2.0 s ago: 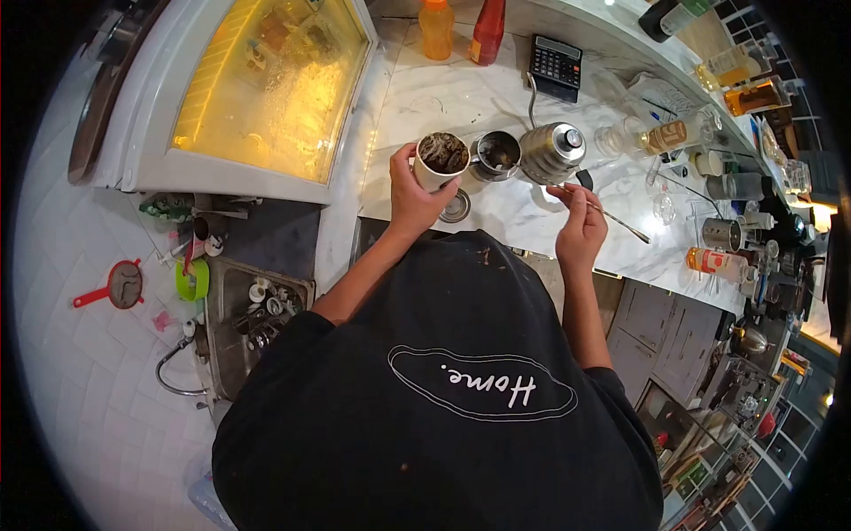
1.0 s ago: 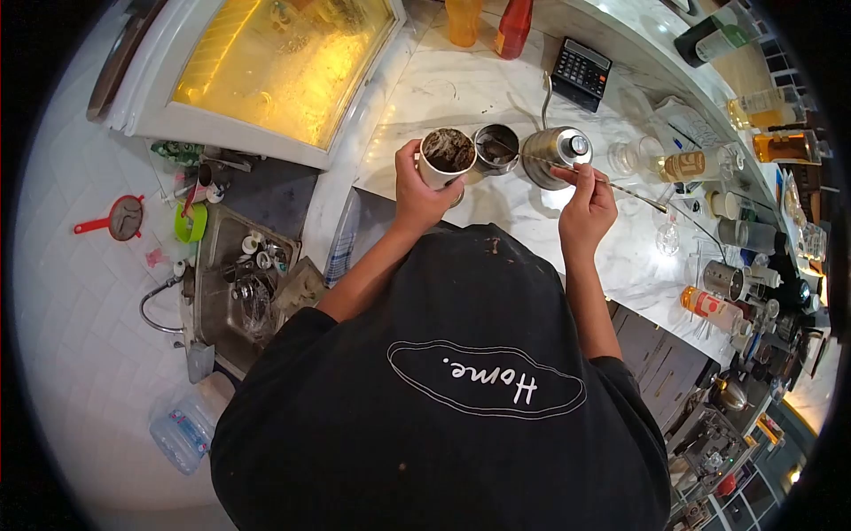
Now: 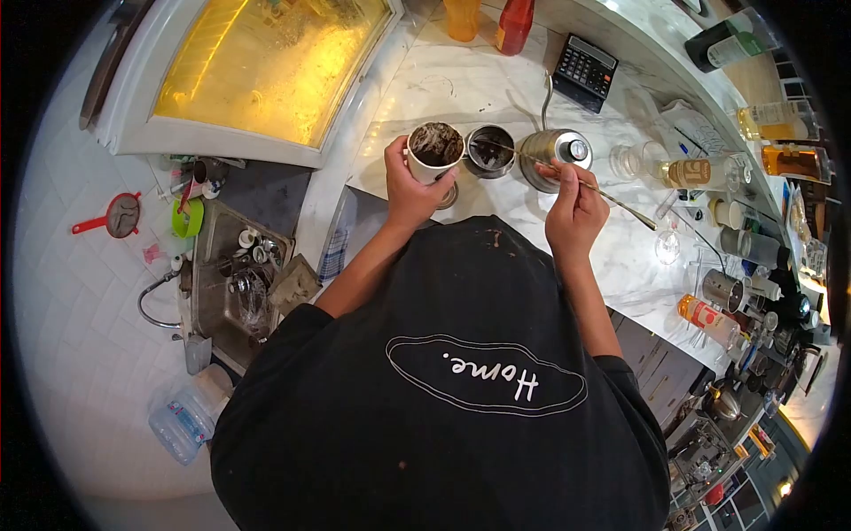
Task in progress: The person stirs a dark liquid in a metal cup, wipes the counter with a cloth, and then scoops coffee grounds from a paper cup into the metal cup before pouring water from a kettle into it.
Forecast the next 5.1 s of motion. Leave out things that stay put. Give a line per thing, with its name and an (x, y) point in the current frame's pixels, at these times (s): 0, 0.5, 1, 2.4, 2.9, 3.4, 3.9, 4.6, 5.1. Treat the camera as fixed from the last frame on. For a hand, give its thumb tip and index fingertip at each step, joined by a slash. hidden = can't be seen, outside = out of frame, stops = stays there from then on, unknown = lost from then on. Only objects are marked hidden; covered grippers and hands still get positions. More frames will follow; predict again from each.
white paper cup of coffee grounds: (433, 150) (432, 147) (437, 146) (440, 145) (462, 135) (472, 132) stops
long metal bar spoon: (568, 177) (571, 178) (577, 175) (601, 182) (614, 189) (603, 205) (591, 206) (573, 211) (574, 206)
left hand: (451, 170)/(406, 137) (449, 167)/(406, 136) (453, 167)/(410, 134) (454, 166)/(415, 129) (473, 160)/(440, 108) (493, 156)/(453, 93) (498, 153)/(452, 88) (494, 151)/(450, 90) (491, 148)/(451, 88)
right hand: (565, 167)/(552, 165) (569, 168)/(558, 167) (572, 166)/(560, 165) (595, 174)/(584, 166) (651, 205)/(627, 188) (614, 213)/(594, 192) (581, 196)/(569, 181) (578, 209)/(559, 189) (574, 198)/(555, 187)

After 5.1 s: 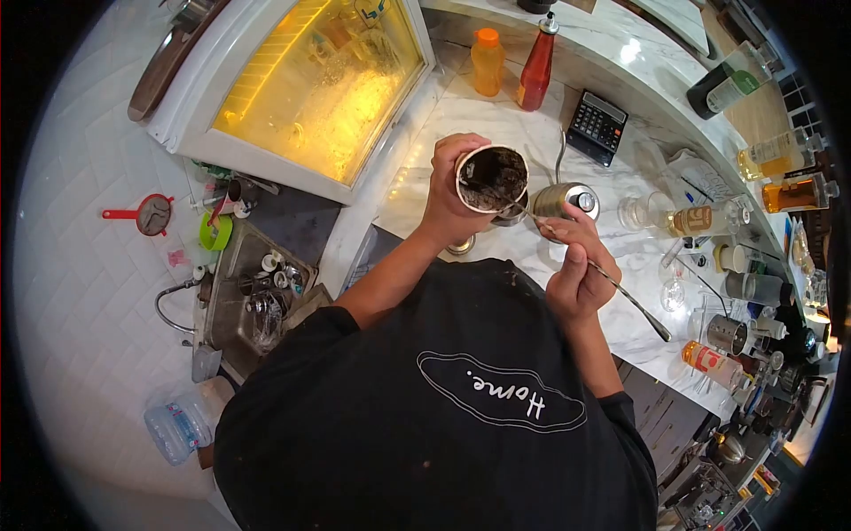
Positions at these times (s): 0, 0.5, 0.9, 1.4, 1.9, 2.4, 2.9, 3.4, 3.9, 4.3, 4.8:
white paper cup of coffee grounds: (491, 179) (491, 180) (489, 180) (492, 187) (497, 186) (497, 190) (490, 187) (481, 184) (453, 191) (459, 178) (459, 175)
long metal bar spoon: (572, 248) (575, 244) (578, 243) (576, 241) (584, 236) (591, 241) (591, 220) (588, 204) (600, 223) (595, 226) (592, 225)
left hand: (506, 198)/(474, 143) (506, 198)/(478, 144) (505, 199)/(474, 146) (505, 204)/(477, 151) (508, 208)/(485, 150) (511, 208)/(485, 151) (507, 200)/(468, 156) (490, 202)/(470, 160) (460, 211)/(435, 175) (467, 199)/(442, 162) (468, 199)/(443, 161)
right hand: (572, 241)/(557, 232) (574, 232)/(556, 225) (573, 229)/(556, 224) (573, 225)/(556, 223) (587, 224)/(566, 220) (596, 230)/(568, 222) (596, 208)/(566, 205) (623, 198)/(599, 204) (611, 217)/(593, 217) (604, 220)/(582, 216) (599, 218)/(577, 216)

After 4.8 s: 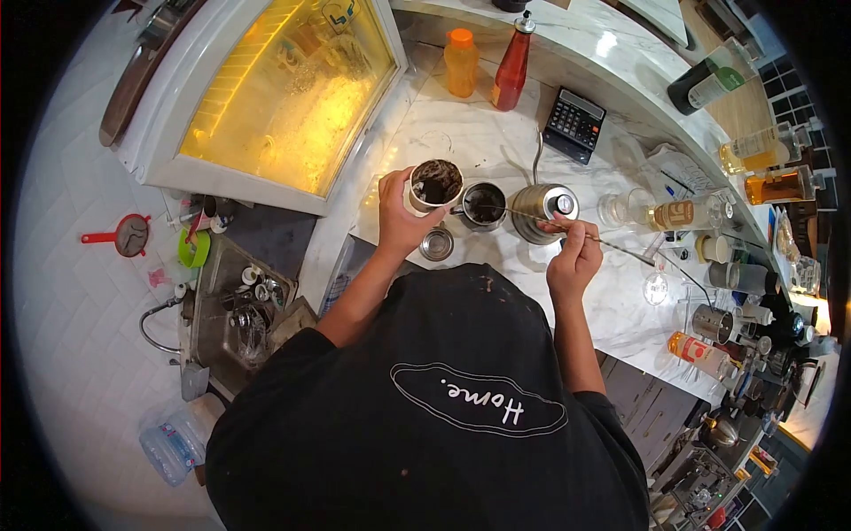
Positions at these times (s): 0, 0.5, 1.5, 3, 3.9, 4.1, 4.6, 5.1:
white paper cup of coffee grounds: (433, 186) (437, 179) (438, 177) (507, 126) stops
long metal bar spoon: (572, 231) (574, 231) (571, 226) (537, 87) stops
steel gooseneck kettle: (544, 212) (544, 212) (544, 212) (544, 212) (544, 212) (544, 212) (545, 217) (557, 281)
left hand: (444, 207)/(417, 170) (445, 202)/(419, 160) (447, 200)/(418, 158) (506, 144)/(506, 111) (447, 167)/(432, 138) (425, 199)/(412, 171) (419, 207)/(409, 184) (418, 213)/(408, 189)
right hand: (579, 223)/(557, 222) (580, 225)/(559, 221) (575, 219)/(560, 219) (535, 83)/(539, 91) (562, 126)/(565, 131) (577, 208)/(578, 210) (564, 240)/(557, 259) (581, 308)/(573, 331)

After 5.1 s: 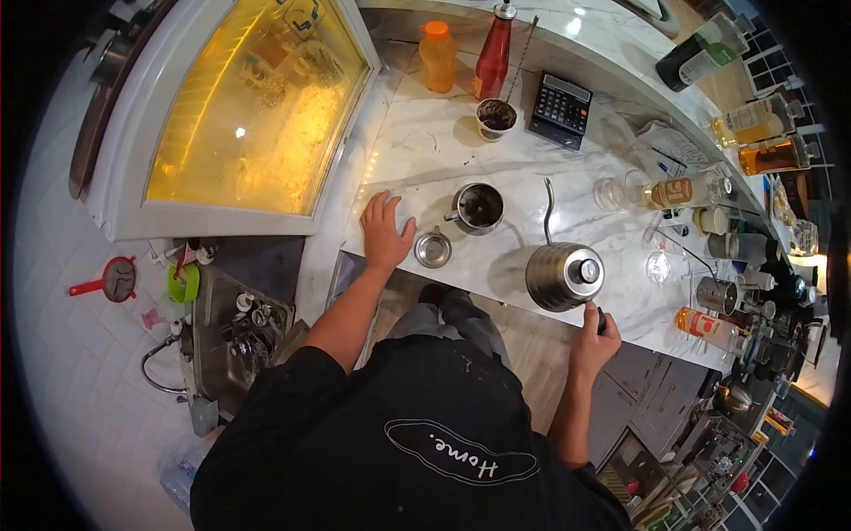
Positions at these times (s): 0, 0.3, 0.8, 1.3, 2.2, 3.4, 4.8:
steel gooseneck kettle: (564, 276) (561, 302) (536, 316) (538, 318) (542, 317) (546, 324) (552, 320)
right hand: (591, 302)/(586, 327) (590, 334)/(582, 356) (562, 343)/(561, 365) (555, 345)/(559, 367) (560, 345)/(563, 369) (563, 351)/(567, 373) (572, 346)/(576, 370)

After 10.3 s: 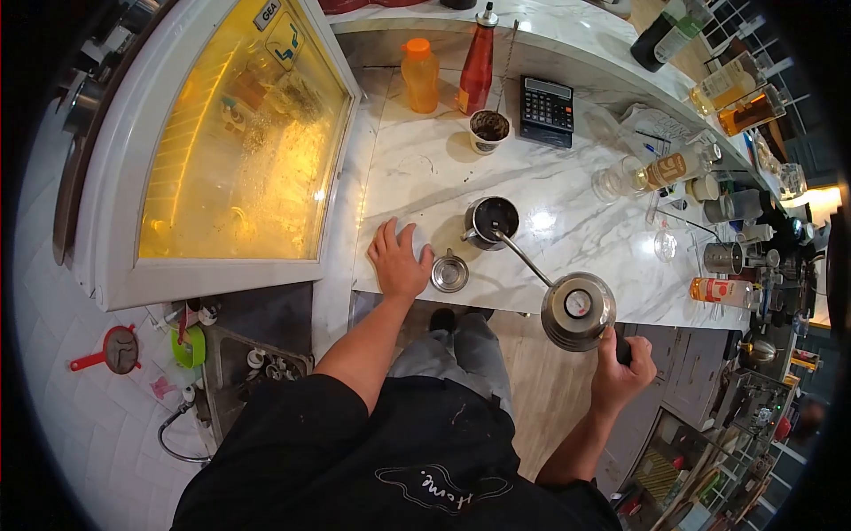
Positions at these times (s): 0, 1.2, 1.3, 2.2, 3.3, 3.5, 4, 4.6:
steel gooseneck kettle: (578, 311) (572, 280) (568, 273) (553, 254) stops
small round metal lid: (449, 273) (449, 273) (449, 273) (449, 273) (448, 277) (456, 299) (511, 204) (496, 220)
right hand: (607, 329)/(618, 348) (618, 298)/(609, 317) (612, 289)/(604, 308) (587, 274)/(577, 294) (436, 294)/(438, 258) (442, 315)/(449, 275) (490, 218)/(522, 173) (480, 237)/(498, 210)

